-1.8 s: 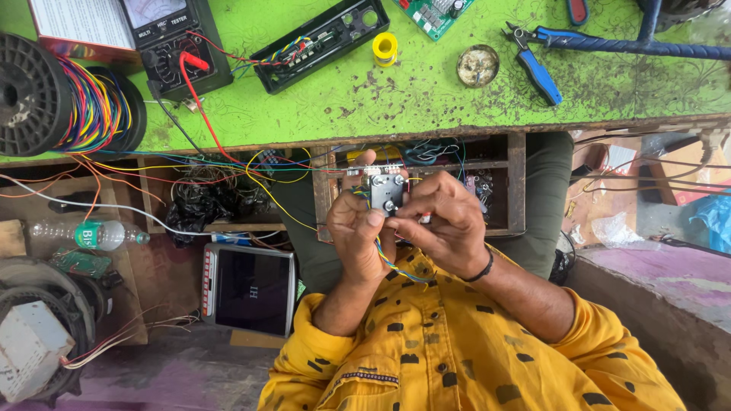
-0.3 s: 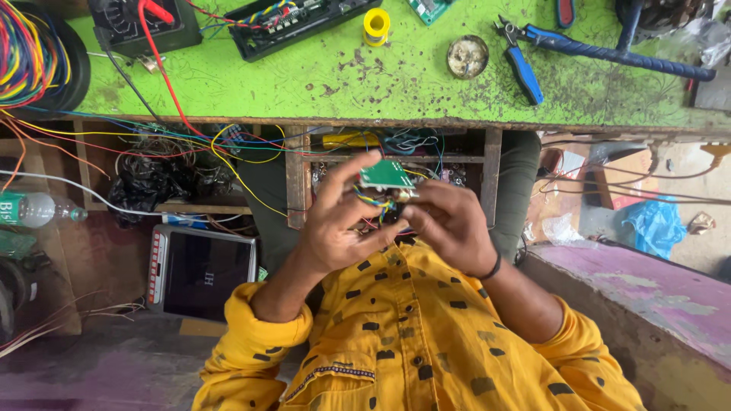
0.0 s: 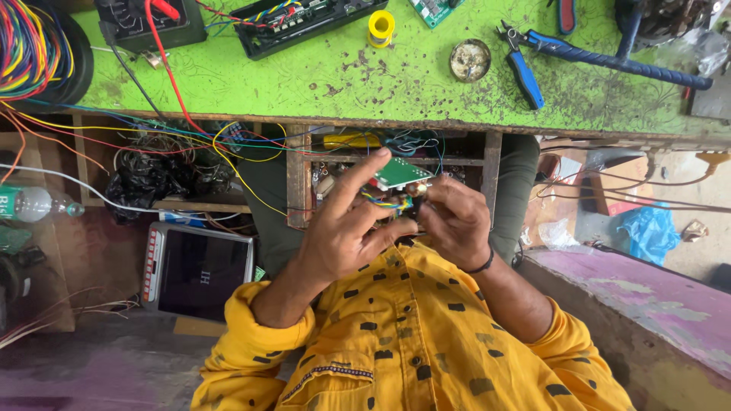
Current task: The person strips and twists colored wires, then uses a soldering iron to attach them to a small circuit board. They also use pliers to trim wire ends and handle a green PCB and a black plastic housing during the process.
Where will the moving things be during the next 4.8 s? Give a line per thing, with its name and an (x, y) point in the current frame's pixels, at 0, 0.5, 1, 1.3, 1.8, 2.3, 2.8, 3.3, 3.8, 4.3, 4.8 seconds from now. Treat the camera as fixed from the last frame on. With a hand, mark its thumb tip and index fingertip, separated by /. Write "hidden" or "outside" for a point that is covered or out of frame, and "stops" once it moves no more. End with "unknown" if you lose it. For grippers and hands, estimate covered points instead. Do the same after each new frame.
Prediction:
small green circuit board with black plate and colored wires: (400, 183) (403, 179) (391, 188) (390, 194) (392, 197) (392, 194) (392, 192) (407, 203) (395, 195) (404, 185) (419, 188)
left hand: (412, 230)/(387, 207) (411, 220)/(398, 192) (398, 227)/(391, 201) (398, 232)/(390, 208) (399, 233)/(389, 211) (402, 232)/(391, 208) (403, 229)/(394, 204) (409, 238)/(400, 212) (405, 230)/(396, 208) (421, 230)/(403, 203) (434, 231)/(414, 200)
right hand: (414, 204)/(420, 194) (421, 205)/(426, 192) (417, 224)/(415, 217) (417, 221)/(420, 214) (419, 224)/(424, 219) (419, 226)/(424, 215) (423, 223)/(421, 220) (429, 221)/(431, 234) (424, 226)/(425, 215) (431, 217)/(429, 206) (442, 214)/(436, 212)

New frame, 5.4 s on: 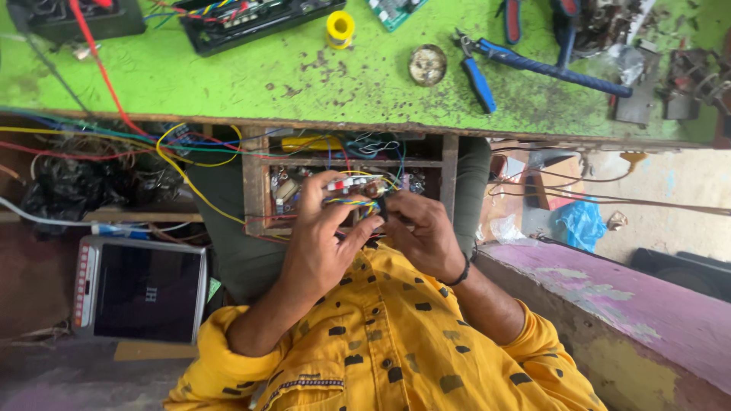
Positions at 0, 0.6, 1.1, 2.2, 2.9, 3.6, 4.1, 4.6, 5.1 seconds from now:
small green circuit board with black plate and colored wires: (358, 190) (283, 165) (287, 151) (251, 121) (252, 125) (258, 128) (251, 137) (320, 93) (343, 110)
T-handle socket wrench with blue grip: (562, 66) (567, 48) outside (564, 215) (549, 226) (566, 194) (562, 207) (534, 67) (533, 56)
left hand: (379, 222)/(364, 198) (281, 186)/(287, 183) (284, 175)/(296, 167) (253, 155)/(263, 126) (256, 158)/(262, 153) (271, 167)/(274, 151) (266, 173)/(265, 165) (338, 135)/(322, 101) (362, 151)/(350, 123)
right hand: (387, 218)/(386, 212) (546, 75)/(561, 42) outside (555, 220)/(562, 195) (566, 239)/(552, 221) (552, 201)/(549, 175) (561, 209)/(542, 191) (523, 72)/(516, 37) (521, 79)/(531, 12)

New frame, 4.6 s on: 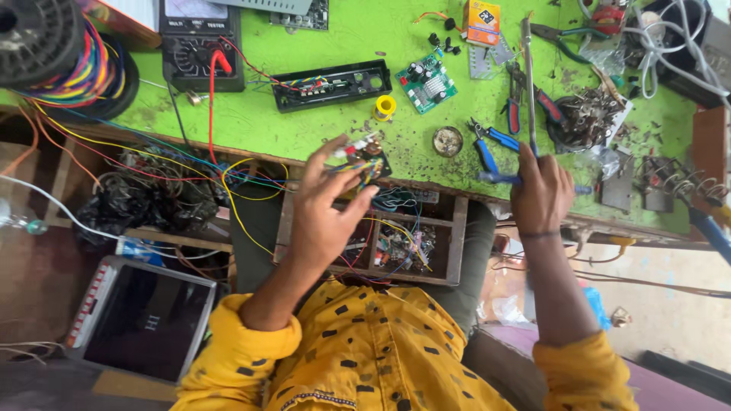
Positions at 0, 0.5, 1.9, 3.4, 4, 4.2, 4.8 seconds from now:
small green circuit board with black plate and colored wires: (363, 158) (379, 173) (411, 236) (388, 237) (383, 232) (382, 237) (402, 224)
left hand: (372, 191)/(364, 163) (389, 208)/(383, 184) (374, 253)/(383, 249) (380, 266)/(377, 270) (362, 245)/(372, 260) (361, 241)/(371, 259) (382, 256)/(392, 254)
right hand: (525, 163)/(520, 136) (524, 168)/(532, 119) (415, 237)/(426, 212) (400, 247)/(384, 235) (399, 233)/(392, 234) (398, 234)/(394, 243) (423, 222)/(425, 212)

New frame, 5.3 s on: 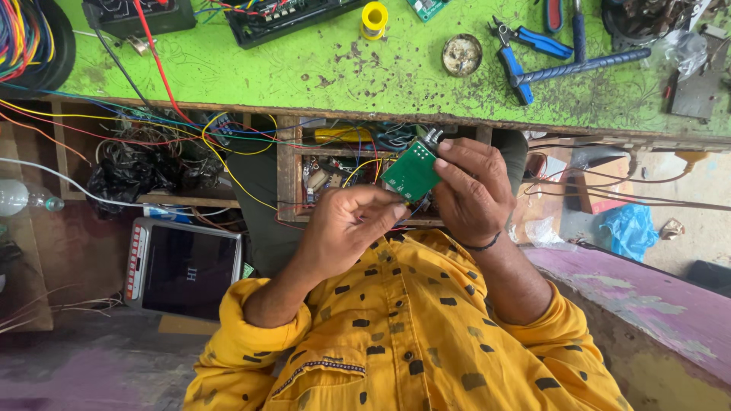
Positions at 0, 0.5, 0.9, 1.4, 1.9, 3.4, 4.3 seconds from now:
small green circuit board with black plate and colored wires: (412, 171) (409, 175) (408, 176) (407, 172) (384, 168) (375, 163) (405, 187)
wire stripper with red and black handles: (554, 14) (554, 14) (554, 14) (554, 14) (554, 14) (515, 198) (422, 205)
left hand: (401, 211)/(404, 207) (399, 210)/(401, 212) (400, 211)/(401, 212) (386, 199)/(397, 194) (382, 181)/(390, 177) (364, 157)/(362, 161) (398, 207)/(398, 202)
right hand: (439, 166)/(441, 160) (435, 170)/(436, 163) (434, 172)/(434, 163) (419, 182)/(429, 165) (575, 16)/(585, 6) (594, 174)/(566, 179) (428, 225)/(425, 187)

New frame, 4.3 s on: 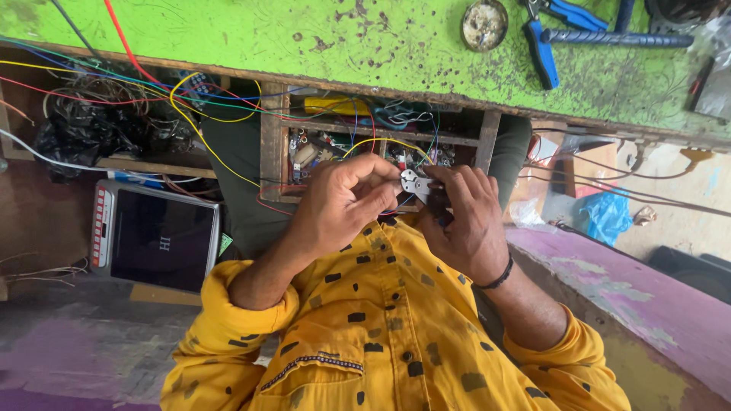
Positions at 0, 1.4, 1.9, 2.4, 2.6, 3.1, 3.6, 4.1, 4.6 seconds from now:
wire stripper with red and black handles: (427, 194) (424, 203) (424, 203) (420, 213) (435, 195) (426, 201) (421, 198) (419, 202) (416, 209)
left hand: (395, 188)/(395, 182) (394, 191)/(392, 189) (395, 192)/(392, 186) (396, 194)/(390, 194) (395, 187)/(393, 186) (387, 178)/(386, 172) (389, 188)/(391, 184) (389, 190)/(390, 188) (389, 192)/(383, 197)
right hand: (425, 208)/(425, 168) (424, 218)/(427, 193) (425, 219)/(425, 192) (418, 233)/(415, 221) (425, 230)/(418, 214) (418, 216)/(424, 184) (422, 219)/(417, 177) (423, 221)/(422, 193) (415, 231)/(410, 214)

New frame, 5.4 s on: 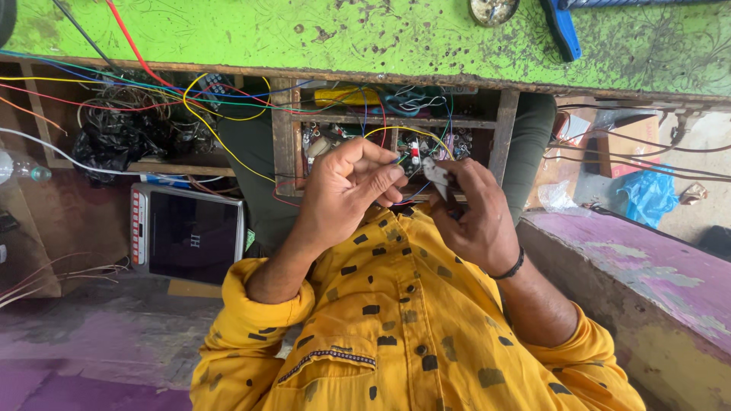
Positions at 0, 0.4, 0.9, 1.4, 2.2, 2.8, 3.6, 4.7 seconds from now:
small green circuit board with black plate and colored wires: (412, 153) (413, 154) (414, 159) (413, 162) (413, 163) (418, 174) (413, 152) (416, 160)
wire stripper with red and black handles: (442, 185) (436, 186) (434, 193) (433, 197) (433, 196) (465, 169) (431, 191) (449, 183)
left hand: (396, 171)/(395, 165) (401, 177)/(403, 171) (403, 181)/(404, 179) (402, 183)/(403, 182) (404, 184)/(404, 184) (398, 179)/(397, 182) (399, 179)/(400, 175) (395, 175)/(395, 173)
right hand: (437, 200)/(440, 165) (436, 205)/(436, 159) (436, 208)/(434, 178) (430, 210)/(429, 179) (433, 210)/(432, 187) (447, 207)/(440, 191) (427, 209)/(429, 171) (438, 209)/(434, 186)

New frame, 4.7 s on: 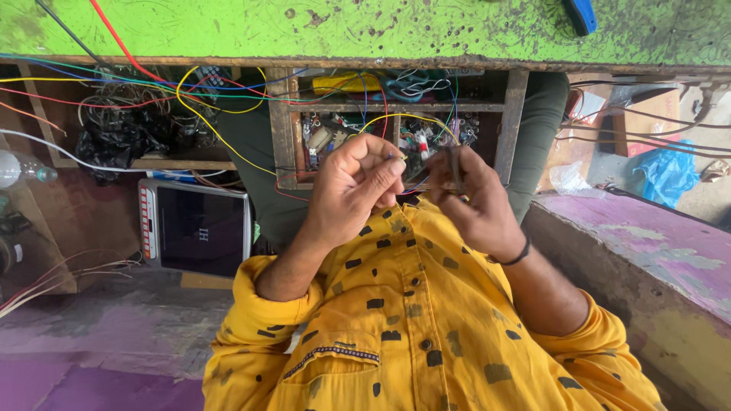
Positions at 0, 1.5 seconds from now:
wire stripper with red and black handles: (455, 169) (433, 184)

